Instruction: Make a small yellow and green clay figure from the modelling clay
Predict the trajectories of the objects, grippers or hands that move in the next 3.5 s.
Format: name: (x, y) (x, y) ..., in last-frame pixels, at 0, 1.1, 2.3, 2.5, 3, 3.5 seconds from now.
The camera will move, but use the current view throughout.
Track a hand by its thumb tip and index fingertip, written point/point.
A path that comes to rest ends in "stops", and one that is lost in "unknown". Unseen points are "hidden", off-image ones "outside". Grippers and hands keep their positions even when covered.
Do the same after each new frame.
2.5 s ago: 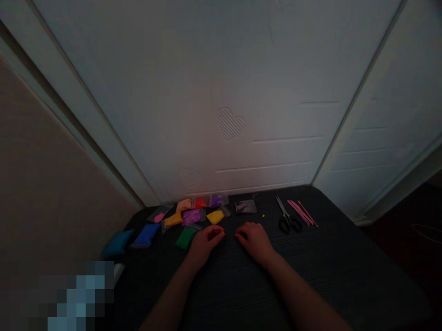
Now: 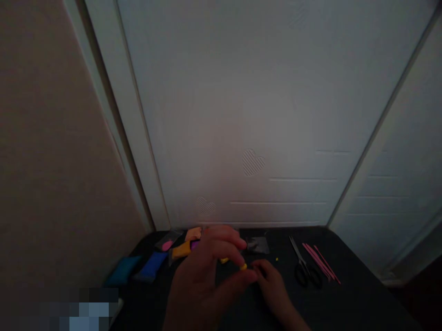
small piece of yellow clay: (244, 267) (252, 290) (240, 266) (236, 268) (242, 264) (240, 269)
left hand: (249, 270)/(245, 265) (254, 305)/(262, 281) (231, 263)/(243, 267) (233, 266)/(242, 272) (239, 261)/(247, 267) (239, 270)/(245, 270)

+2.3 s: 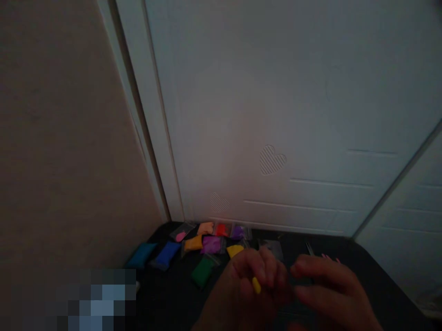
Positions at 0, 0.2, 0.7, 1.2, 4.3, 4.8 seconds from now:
small piece of yellow clay: (256, 285) (252, 286) (259, 284) (257, 291) (262, 300) (260, 277)
left hand: (246, 284)/(259, 287) (249, 290)/(258, 293) (256, 283)/(265, 291) (256, 296)/(264, 295) outside/(263, 300) (268, 289)/(274, 281)

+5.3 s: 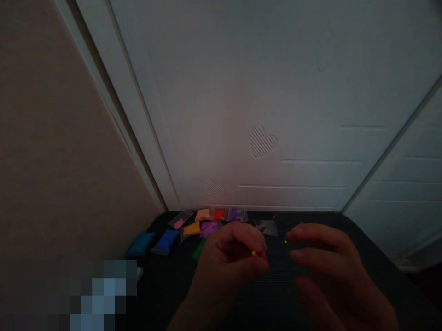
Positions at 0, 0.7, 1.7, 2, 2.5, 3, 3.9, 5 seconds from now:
small piece of yellow clay: (254, 253) (271, 254) (267, 255) (266, 255) (274, 253) (282, 252) (290, 248) (307, 268)
left hand: (269, 270)/(260, 257) (272, 262)/(274, 230) (265, 264)/(268, 271) (268, 260)/(270, 241) (268, 254)/(260, 212) (253, 245)/(255, 233) (258, 250)/(258, 253) (233, 235)/(239, 231)
right hand: (300, 275)/(293, 261) (300, 264)/(290, 261) (307, 266)/(296, 261) (303, 265)/(291, 258) (278, 267)/(269, 243) (285, 265)/(275, 243) (293, 259)/(284, 247) (300, 271)/(296, 267)

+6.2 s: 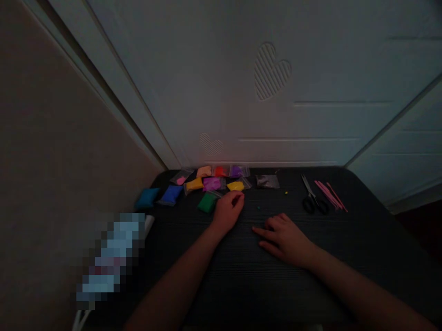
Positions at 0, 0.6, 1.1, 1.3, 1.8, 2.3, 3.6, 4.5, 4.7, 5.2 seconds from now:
right hand: (265, 247)/(255, 233) (265, 250)/(254, 234) (265, 248)/(254, 233) (264, 248)/(253, 232) (266, 237)/(258, 224) (259, 235)/(254, 230) (260, 228)/(260, 223) (264, 232)/(258, 221) (262, 238)/(255, 226) (262, 239)/(255, 225)

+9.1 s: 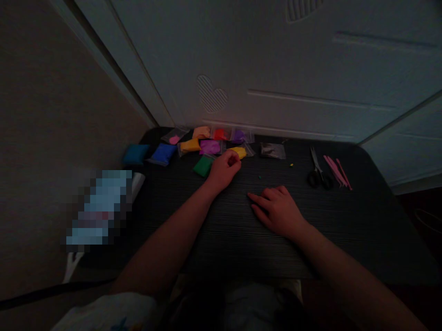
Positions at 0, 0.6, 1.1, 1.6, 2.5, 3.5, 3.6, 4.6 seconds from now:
left hand: (240, 163)/(240, 162) (240, 166)/(241, 164) (239, 167)/(241, 165) (240, 166)/(242, 164) (240, 163)/(239, 163) (219, 181)/(222, 181) (219, 173)/(222, 175) unknown
right hand: (257, 206)/(251, 194) (258, 205)/(251, 193) (257, 203)/(252, 190) (257, 206)/(250, 193) (254, 197)/(254, 191) (258, 199)/(255, 196) (259, 198)/(254, 195) (256, 192)/(249, 191)

